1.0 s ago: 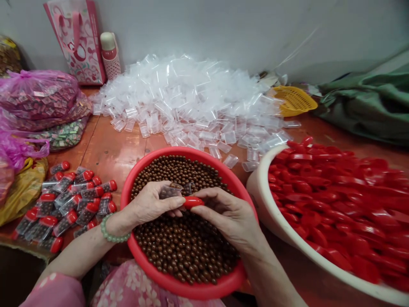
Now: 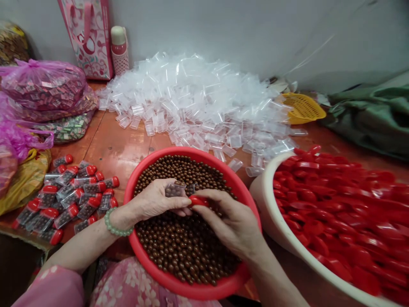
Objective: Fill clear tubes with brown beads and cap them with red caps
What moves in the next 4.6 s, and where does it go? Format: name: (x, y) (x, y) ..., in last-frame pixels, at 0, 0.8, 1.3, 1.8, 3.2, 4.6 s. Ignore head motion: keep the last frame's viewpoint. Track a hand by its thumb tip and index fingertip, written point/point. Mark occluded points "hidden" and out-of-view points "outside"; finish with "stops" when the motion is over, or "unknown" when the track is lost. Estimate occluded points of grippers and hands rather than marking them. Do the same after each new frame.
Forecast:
clear tube of brown beads: (175, 190) (173, 190) (174, 192) (176, 194) (177, 187) (167, 180)
red cap: (198, 202) (197, 187) (190, 181) (189, 182) (182, 173) hidden
left hand: (199, 203)/(185, 201) (193, 209)/(184, 199) (180, 215)/(193, 198) (173, 213)/(194, 198) (184, 202)/(193, 197) (181, 190)/(182, 180)
right hand: (197, 204)/(194, 197) (197, 188)/(192, 181) (191, 182)/(186, 174) (190, 182)/(183, 177) (182, 174)/(182, 169) (195, 189)/(193, 190)

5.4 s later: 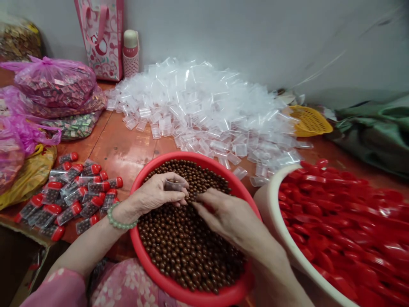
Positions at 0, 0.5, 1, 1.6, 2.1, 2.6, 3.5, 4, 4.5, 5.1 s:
red cap: hidden hidden hidden hidden (192, 173) (188, 173) (179, 179) (176, 179) stops
left hand: (193, 198)/(187, 188) (189, 204)/(187, 198) (189, 202)/(183, 194) (191, 198)/(184, 192) (194, 200)/(185, 195) (193, 199)/(186, 194) (193, 199)/(176, 202) (190, 202)/(177, 205) (189, 197)/(178, 201) (188, 191)/(176, 200)
right hand: (196, 201)/(193, 206) (189, 194)/(178, 190) (186, 196)/(174, 188) (193, 183)/(182, 174) (187, 178)/(185, 165) (184, 178)/(182, 165) (177, 182)/(172, 171) (178, 185)/(170, 171) (173, 190)/(171, 168) (164, 196)/(171, 170)

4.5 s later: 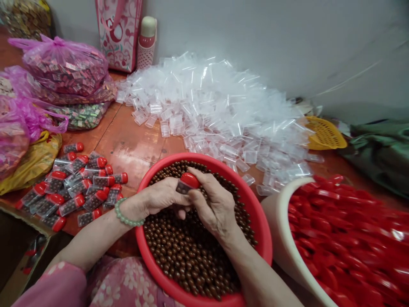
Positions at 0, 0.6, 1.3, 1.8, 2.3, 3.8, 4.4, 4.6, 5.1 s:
clear tube of brown beads: (185, 186) (186, 185) (182, 187) (179, 189) (165, 202) hidden hidden hidden hidden
red cap: (190, 180) (191, 179) (189, 177) (182, 178) (171, 194) hidden hidden hidden hidden
clear tube of brown beads: hidden hidden hidden hidden hidden (200, 191) (204, 185) (200, 180) (198, 184)
left hand: (208, 202)/(191, 204) (208, 196)/(190, 203) (188, 162)/(192, 188) (185, 170)/(183, 186) (167, 185)/(170, 203) (210, 208)/(216, 198) (210, 194)/(213, 186) (210, 192)/(211, 183) (206, 195)/(215, 187)
right hand: (187, 192)/(186, 169) (174, 197)/(187, 171) (168, 196)/(190, 164) (169, 193)/(180, 181) (170, 203)/(178, 174) (211, 202)/(208, 188) (219, 202)/(223, 175) (215, 200)/(217, 174) (204, 195)/(203, 176)

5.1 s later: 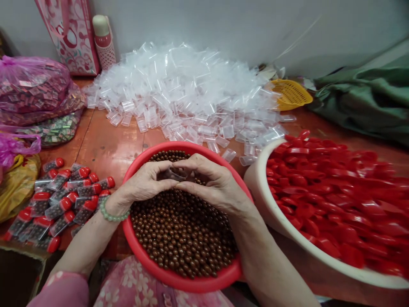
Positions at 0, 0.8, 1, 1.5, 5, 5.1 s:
clear tube of brown beads: (171, 175) (166, 166) (167, 168) (165, 168) hidden (169, 163)
handful of red caps: hidden hidden hidden hidden (286, 216) (245, 205)
left hand: (179, 184)/(187, 174) (179, 175)/(174, 166) (179, 175)/(173, 168) (178, 175)/(170, 168) unknown
right hand: (177, 185)/(171, 168) (197, 202)/(202, 196) (282, 189)/(286, 178) (350, 163)/outside (231, 200)/(223, 192) (208, 203)/(204, 194)

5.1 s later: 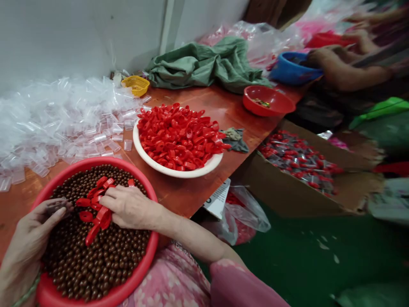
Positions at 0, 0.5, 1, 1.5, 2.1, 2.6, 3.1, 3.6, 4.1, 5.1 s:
clear tube of brown beads: (59, 207) (55, 214) (52, 214) (43, 227) (52, 236) (52, 233) (50, 240) (62, 231) (64, 230) (49, 237)
handful of red caps: (97, 209) (61, 221) stops
red cap: hidden hidden hidden hidden (51, 224) (57, 224) (54, 232) (56, 213) (58, 220) (47, 226)
left hand: (71, 207)/(69, 202) (65, 211)/(64, 204) (62, 211)/(63, 205) (52, 223)/(54, 213) (60, 236)/(68, 224) (53, 226)/(66, 222) (50, 239)/(71, 232) (68, 233)/(76, 224) (72, 228)/(80, 218) (43, 237)/(68, 227)
right hand: (110, 212)/(104, 207) (101, 205)/(103, 198) (95, 201)/(92, 200) (79, 218)/(79, 218) (54, 225)/(45, 218) (62, 223)/(53, 223) (49, 224)/(47, 226) (51, 220)/(54, 208) (56, 226)/(52, 220) (64, 244)/(34, 225)

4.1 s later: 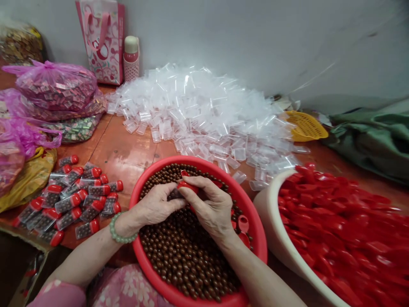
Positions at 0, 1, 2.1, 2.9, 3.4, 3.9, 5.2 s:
clear tube of brown beads: (176, 194) (175, 192) (170, 218) hidden hidden hidden hidden
red cap: (187, 187) (180, 183) (169, 206) hidden hidden hidden hidden
left hand: (191, 203)/(193, 199) (193, 197)/(189, 199) (167, 188)/(178, 207) (124, 160)/(122, 155) (159, 135)/(157, 130) unknown
right hand: (181, 189)/(182, 182) (169, 203)/(174, 174) (163, 217)/(162, 196) (185, 188)/(185, 183) (187, 188)/(180, 180) (192, 179)/(190, 172) (201, 221)/(194, 210)

